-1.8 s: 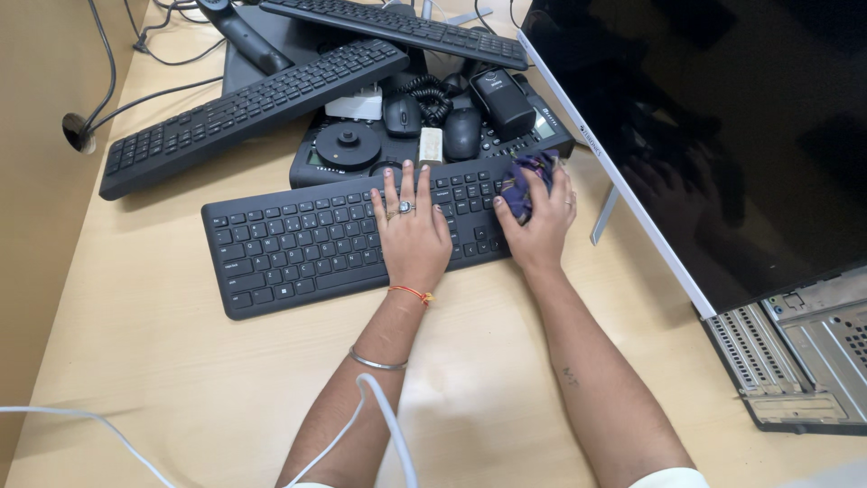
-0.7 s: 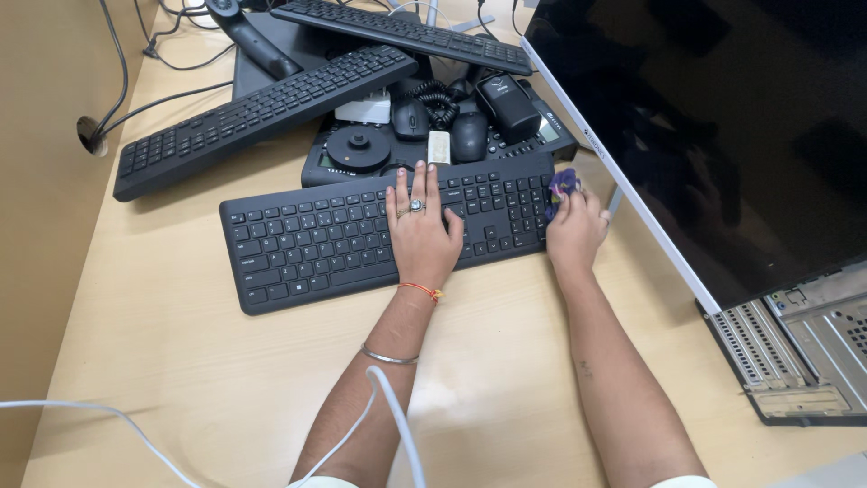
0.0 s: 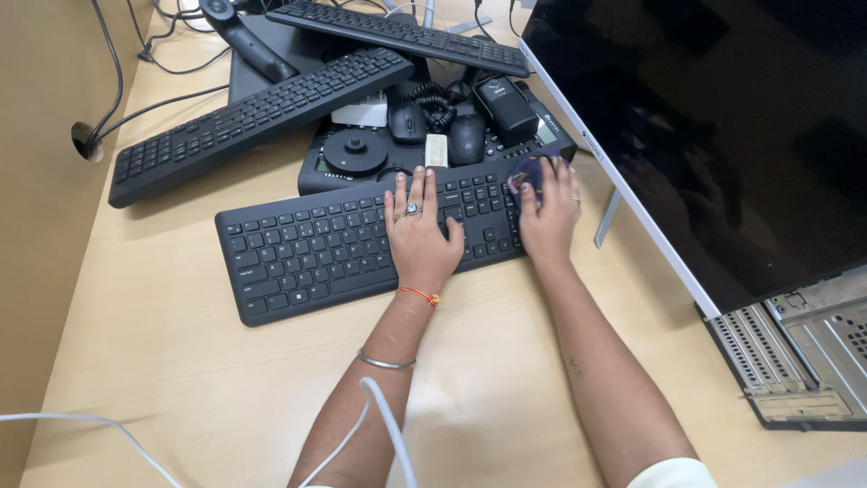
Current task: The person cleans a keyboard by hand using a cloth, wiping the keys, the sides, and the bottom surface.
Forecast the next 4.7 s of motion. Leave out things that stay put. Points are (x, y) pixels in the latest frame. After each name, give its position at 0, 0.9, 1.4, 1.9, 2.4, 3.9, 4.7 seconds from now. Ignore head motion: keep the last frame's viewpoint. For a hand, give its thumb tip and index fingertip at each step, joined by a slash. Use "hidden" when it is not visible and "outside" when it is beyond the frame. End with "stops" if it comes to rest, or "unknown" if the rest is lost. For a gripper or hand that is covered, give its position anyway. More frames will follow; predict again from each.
purple floral cloth: (532, 178) (516, 214) (486, 163) (460, 172) (518, 162) (507, 162) (464, 193)
left hand: (448, 221)/(426, 171) (434, 206)/(422, 173) (430, 202)/(434, 195) (425, 203)/(429, 198) (420, 206)/(430, 177) (435, 200)/(422, 171) (459, 213)/(433, 169)
right hand: (527, 185)/(543, 158) (529, 252)/(509, 231) (470, 211)/(459, 175) (462, 214)/(447, 181) (507, 194)/(508, 167) (517, 184)/(514, 156) (471, 219)/(493, 190)

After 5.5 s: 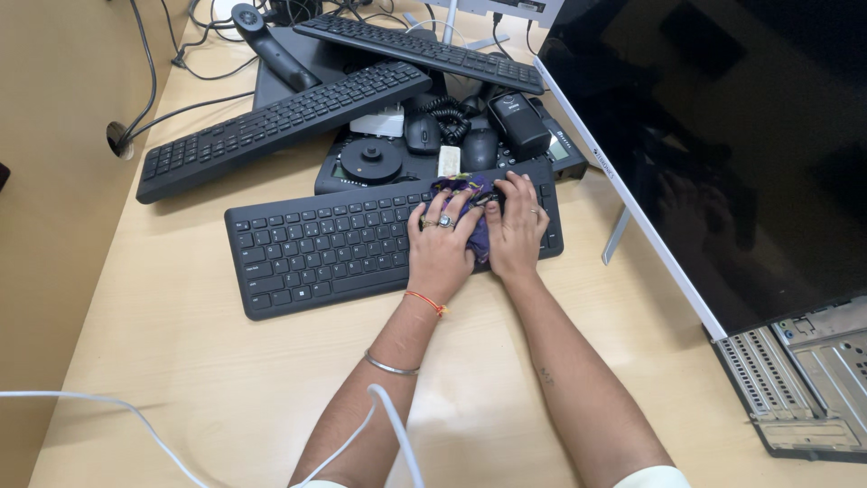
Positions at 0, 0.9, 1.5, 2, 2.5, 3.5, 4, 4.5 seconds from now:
black keyboard: (393, 236) (405, 229) (405, 228) (402, 226) (423, 224) (397, 221) stops
purple floral cloth: (465, 207) (196, 234) (476, 211) (438, 223) (483, 194) (373, 247) (494, 263) (450, 239)
left hand: (464, 243)/(480, 206) (208, 225)/(182, 219) (472, 251)/(472, 206) (430, 222)/(438, 195) (380, 197)/(355, 176) (357, 186)/(335, 165) stops
right hand: (491, 202)/(498, 182) (487, 195)/(511, 173) (505, 193)/(515, 172) (431, 250)/(436, 194) (506, 203)/(499, 172) (400, 275)/(363, 238) (525, 277)/(490, 266) (470, 263)/(443, 233)

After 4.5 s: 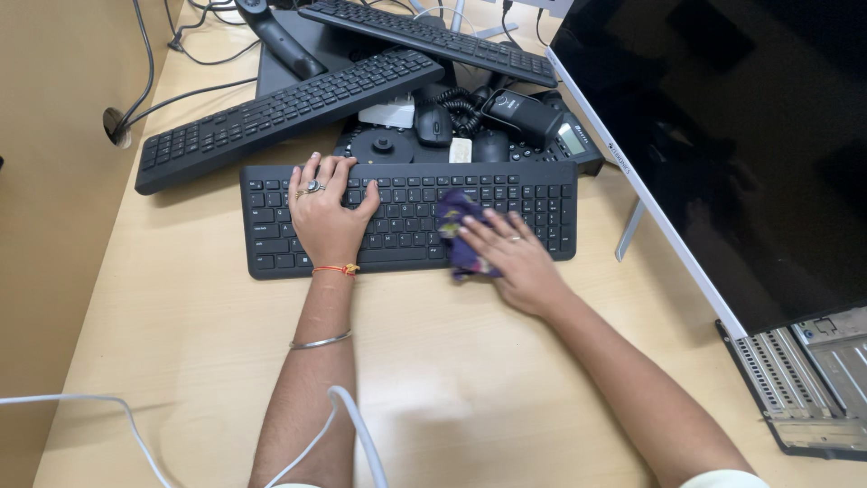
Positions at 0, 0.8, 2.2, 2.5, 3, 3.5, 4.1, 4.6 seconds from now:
black keyboard: (409, 217) (411, 216) (448, 223) (447, 218) (446, 212) (445, 215) (449, 215) (440, 217)
purple floral cloth: (466, 235) (494, 179) (487, 231) (404, 184) (469, 170) (425, 166) (295, 235) (447, 242)
left hand: (369, 180)/(351, 163) (388, 186)/(354, 162) (473, 251)/(491, 218) (391, 202)/(394, 159) (494, 208)/(481, 178) (438, 185)/(425, 168) (313, 244)/(288, 231) (474, 255)/(459, 229)
right hand: (487, 259)/(460, 228) (517, 194)/(503, 150) (518, 207)/(513, 198) (478, 205)/(497, 176) (512, 203)/(503, 174) (471, 204)/(504, 170) (467, 206)/(503, 170) (481, 204)/(494, 172)

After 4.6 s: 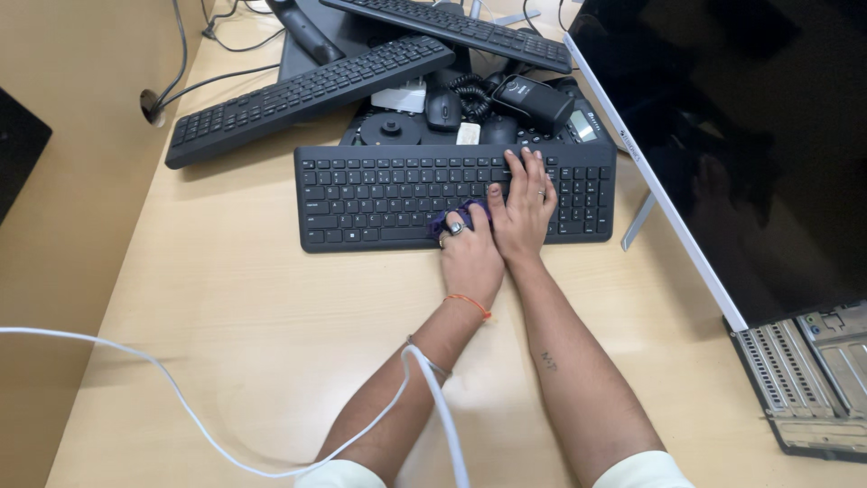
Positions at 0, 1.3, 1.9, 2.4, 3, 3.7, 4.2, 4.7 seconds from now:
purple floral cloth: (459, 221) (506, 159) (553, 150) (550, 152) (540, 160) (446, 168) (436, 160) (434, 181)
left hand: (485, 234)/(471, 208) (478, 201)/(458, 158) (481, 201)/(457, 157) (483, 203)/(460, 156) (368, 192)/(279, 193) (388, 182)/(301, 175) stops
right hand: (494, 184)/(509, 154) (500, 184)/(506, 155) (556, 184)/(549, 155) (548, 177)/(545, 155) (535, 184)/(536, 164) (440, 187)/(438, 178) (427, 177)/(430, 171) (430, 209)/(428, 200)

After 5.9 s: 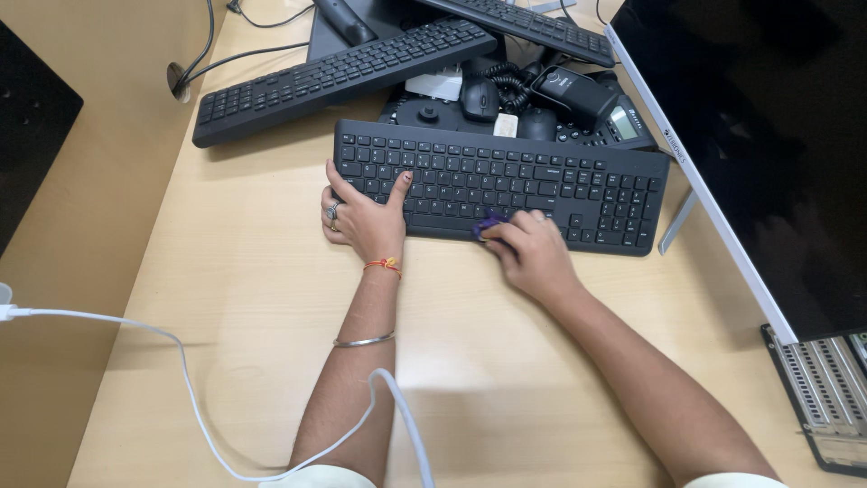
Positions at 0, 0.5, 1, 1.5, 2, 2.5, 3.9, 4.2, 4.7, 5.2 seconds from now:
black keyboard: (496, 187) (491, 183) (490, 185) (496, 184) (494, 183) (498, 184) (467, 241) (465, 243) (468, 247) (474, 252)
purple floral cloth: (490, 226) (497, 214) (453, 201) (646, 171) (566, 169) (646, 212) (535, 240) (540, 242) (413, 217) (340, 197)
left hand: (412, 176)/(324, 163) (410, 173)/(322, 163) (409, 175)/(321, 163) (411, 175)/(323, 165) (404, 172)/(327, 163) (365, 168)/(334, 165) (306, 196)/(318, 193) (302, 196)/(321, 149) (298, 190)/(342, 142) (302, 186)/(330, 144)
right hand: (489, 245)/(489, 238) (486, 232)/(490, 230) (458, 216)/(455, 205) (633, 190)/(645, 170) (573, 198)/(572, 165) (668, 188)/(653, 188) (526, 259)/(526, 227) (490, 249)/(497, 210) (371, 258)/(361, 208) (295, 247)/(291, 207)

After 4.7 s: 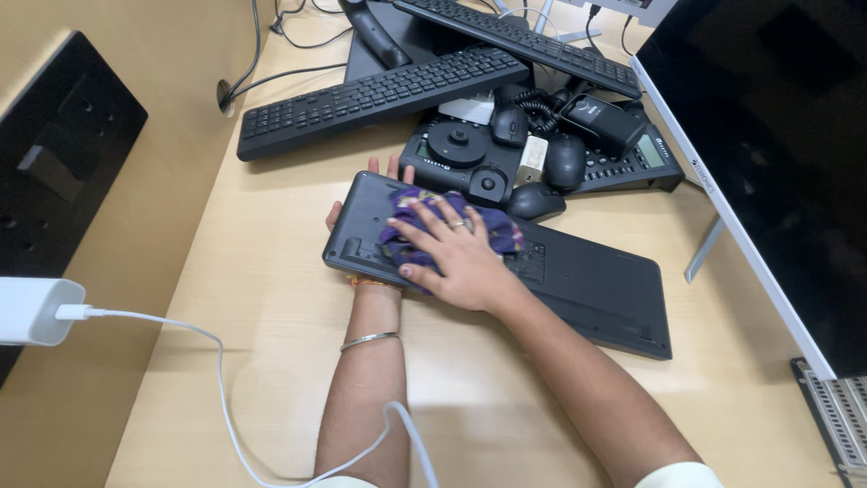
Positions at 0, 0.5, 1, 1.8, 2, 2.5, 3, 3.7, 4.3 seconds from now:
purple floral cloth: (444, 232) (374, 210) (386, 190) (421, 243) (455, 252) (616, 279) (506, 254) (374, 199) (541, 224)
left hand: (334, 203)/(376, 158) (336, 199)/(364, 159) (327, 199)/(359, 160) (340, 195)/(369, 167) (340, 195)/(368, 167) (342, 194)/(370, 167) (331, 196)/(357, 168) (321, 199)/(351, 167) (329, 203)/(347, 170)
right hand: (403, 271)/(394, 222) (330, 258)/(327, 220) (340, 220)/(342, 187) (409, 314)/(381, 252) (444, 320)/(429, 249) (605, 351)/(616, 265) (504, 329)/(501, 245) (382, 247)/(378, 194) (544, 261)/(546, 221)

